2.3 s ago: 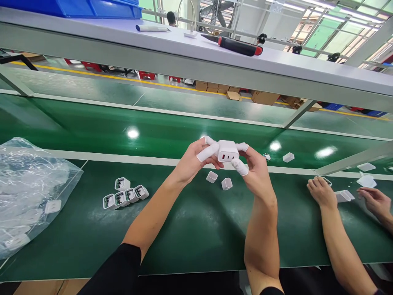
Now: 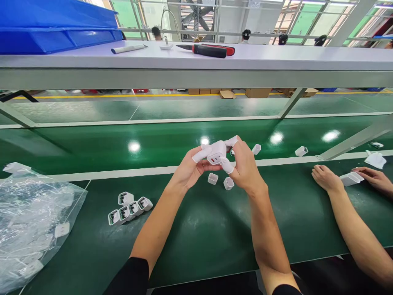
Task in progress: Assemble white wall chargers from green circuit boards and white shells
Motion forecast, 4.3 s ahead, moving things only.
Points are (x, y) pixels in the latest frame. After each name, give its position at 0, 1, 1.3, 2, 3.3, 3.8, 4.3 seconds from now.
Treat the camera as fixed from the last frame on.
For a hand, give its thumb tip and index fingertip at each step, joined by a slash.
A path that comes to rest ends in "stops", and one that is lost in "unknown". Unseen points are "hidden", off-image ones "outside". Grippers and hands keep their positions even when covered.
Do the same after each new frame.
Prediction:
white wall charger: (216, 152) (217, 153) (206, 157) (181, 187) stops
white charger shell: (256, 149) (256, 149) (256, 149) (256, 149) (256, 149) (256, 149) (174, 158)
green circuit board: (261, 151) (261, 151) (261, 151) (261, 151) (261, 151) (150, 155) (179, 153)
left hand: (213, 148)/(216, 152) (214, 148)/(217, 152) (207, 156)/(201, 155) (185, 186)/(184, 184) (187, 188)/(188, 188) (186, 189)/(187, 191) (188, 189)/(187, 192)
right hand: (218, 157)/(222, 153) (221, 153)/(223, 155) (211, 164)/(208, 155) (216, 175)/(211, 158) (180, 163)/(186, 160) (169, 155)/(172, 150) (189, 154)/(190, 151)

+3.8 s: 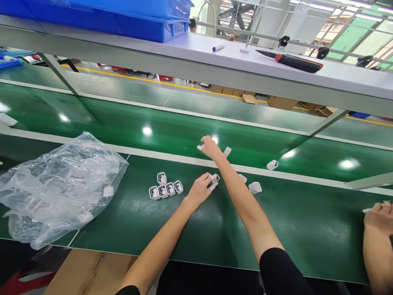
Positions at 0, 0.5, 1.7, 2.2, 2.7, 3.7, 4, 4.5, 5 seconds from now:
white wall charger: (214, 179) (214, 180) (213, 177) (223, 166) (207, 148) (220, 147) stops
white charger shell: (227, 152) (221, 150) hidden (287, 151) (262, 152) (232, 160) (230, 167) (222, 156) (227, 162)
green circuit board: (202, 145) (221, 147) hidden (318, 157) (308, 161) (281, 157) (282, 162) (290, 160) (292, 159)
left hand: (214, 182)/(214, 184) (215, 183)/(214, 186) (208, 174)/(212, 172) (219, 162)/(221, 162) (211, 149)/(205, 141) (256, 168)/(256, 152) (259, 174)/(261, 157) (261, 166)/(248, 160) (257, 174)/(247, 163)
right hand: (199, 147)/(202, 143) (219, 151)/(218, 148) unknown

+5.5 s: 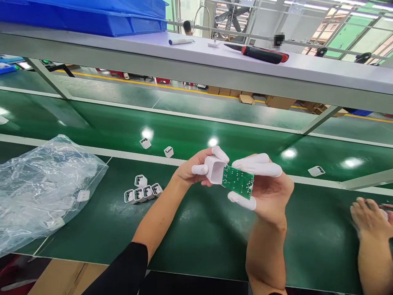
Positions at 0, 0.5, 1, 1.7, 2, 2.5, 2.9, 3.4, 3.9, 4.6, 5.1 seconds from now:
white charger shell: (214, 170) (212, 169) (214, 169) (215, 166) (222, 159) (230, 164) (228, 160) (228, 160) (217, 165) (210, 169) (198, 193)
green circuit board: (238, 181) (229, 179) (228, 179) (224, 168) (228, 150) hidden hidden hidden hidden hidden hidden
left hand: (203, 170)/(222, 163) (207, 172)/(223, 162) (210, 172)/(224, 162) (213, 164)/(224, 161) (220, 151)/(226, 155) (220, 181)/(225, 147) (223, 177)/(223, 151) (222, 160)/(219, 153) (221, 159)/(212, 157) (211, 177)/(212, 162) (201, 200)/(202, 196)
right hand: (224, 196)/(245, 170) (218, 191)/(235, 168) (219, 191)/(233, 170) (213, 181)/(231, 152) (215, 172)/(232, 145) (223, 177)/(237, 153) (225, 176)/(235, 144) (228, 170)/(229, 147) (210, 177)/(213, 161) (216, 176)/(213, 167) (202, 206)/(207, 190)

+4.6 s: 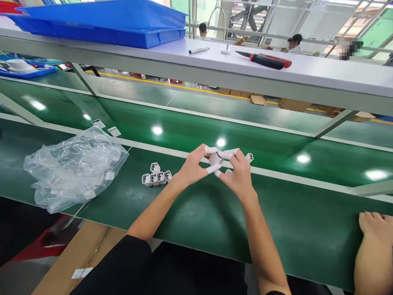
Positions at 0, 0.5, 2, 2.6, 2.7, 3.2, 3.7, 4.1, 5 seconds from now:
white charger shell: (216, 159) (206, 187) (204, 173) (206, 174) (206, 173) (205, 184) (219, 193) (217, 159) (157, 152)
left hand: (216, 166)/(218, 153) (205, 188)/(207, 185) (203, 172)/(202, 170) (205, 173)/(203, 172) (205, 174)/(202, 173) (194, 174)/(199, 175) (213, 178)/(215, 180) (219, 156)/(213, 151) (148, 188)/(138, 175)
right hand: (220, 166)/(218, 157) (207, 194)/(212, 180) (213, 190)/(214, 182) (212, 190)/(213, 182) (212, 190)/(213, 182) (214, 188)/(216, 180) (215, 190)/(215, 184) (213, 189)/(213, 185) (174, 186)/(174, 170)

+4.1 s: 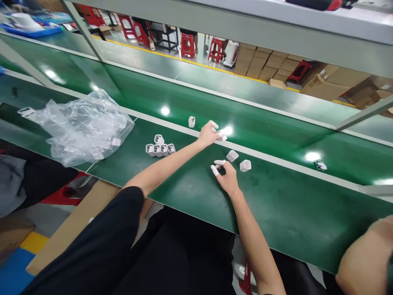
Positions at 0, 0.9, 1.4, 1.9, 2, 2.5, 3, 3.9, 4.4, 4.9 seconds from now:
white charger shell: (222, 136) (141, 106) stops
row of white chargers: (160, 150) (160, 150) (160, 152) (175, 164) (179, 163) (185, 166) (186, 168) (188, 169) (189, 169) (181, 169)
white wall charger: (171, 148) (171, 148) (172, 152) (187, 164) (191, 163) (197, 165) (195, 170) stops
left hand: (224, 136)/(219, 130) (151, 158)/(142, 145) (158, 158)/(158, 149) (173, 157)/(171, 160) (177, 158)/(177, 160) (182, 161)/(182, 162) (180, 169)/(177, 170) (182, 179)/(181, 173) (181, 173)/(186, 174) (185, 173)/(186, 172)
right hand: (213, 167)/(214, 164) (176, 160)/(177, 144) (162, 157)/(164, 147) (174, 157)/(178, 159) (178, 157)/(182, 159) (183, 157)/(187, 160) (186, 173)/(184, 164) (192, 176)/(187, 171) (192, 177)/(189, 173) (196, 171)/(197, 167)

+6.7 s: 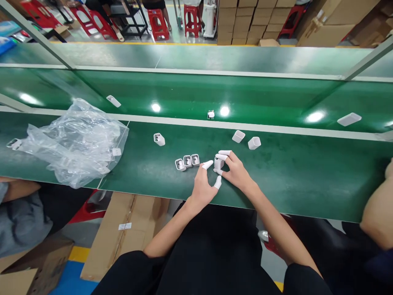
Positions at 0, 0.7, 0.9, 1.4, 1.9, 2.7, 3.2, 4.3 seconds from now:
white wall charger: (219, 164) (223, 178) (225, 184) (221, 183) (217, 162) stops
green circuit board: (211, 114) (211, 114) (211, 114) (211, 114) (211, 114) (182, 100) (236, 113) (267, 101)
left hand: (217, 176)/(213, 162) (225, 187)/(225, 174) (224, 191)/(224, 176) (220, 189)/(214, 167) (183, 120)/(175, 110) (189, 104)/(187, 101) (237, 125)/(234, 104) (261, 107)/(249, 90)
right hand: (219, 168)/(215, 156) (214, 187)/(231, 168) (215, 192)/(231, 173) (213, 189)/(223, 172) (209, 165)/(214, 157) (213, 164)/(214, 153) (247, 132)/(248, 118) (259, 115)/(260, 97)

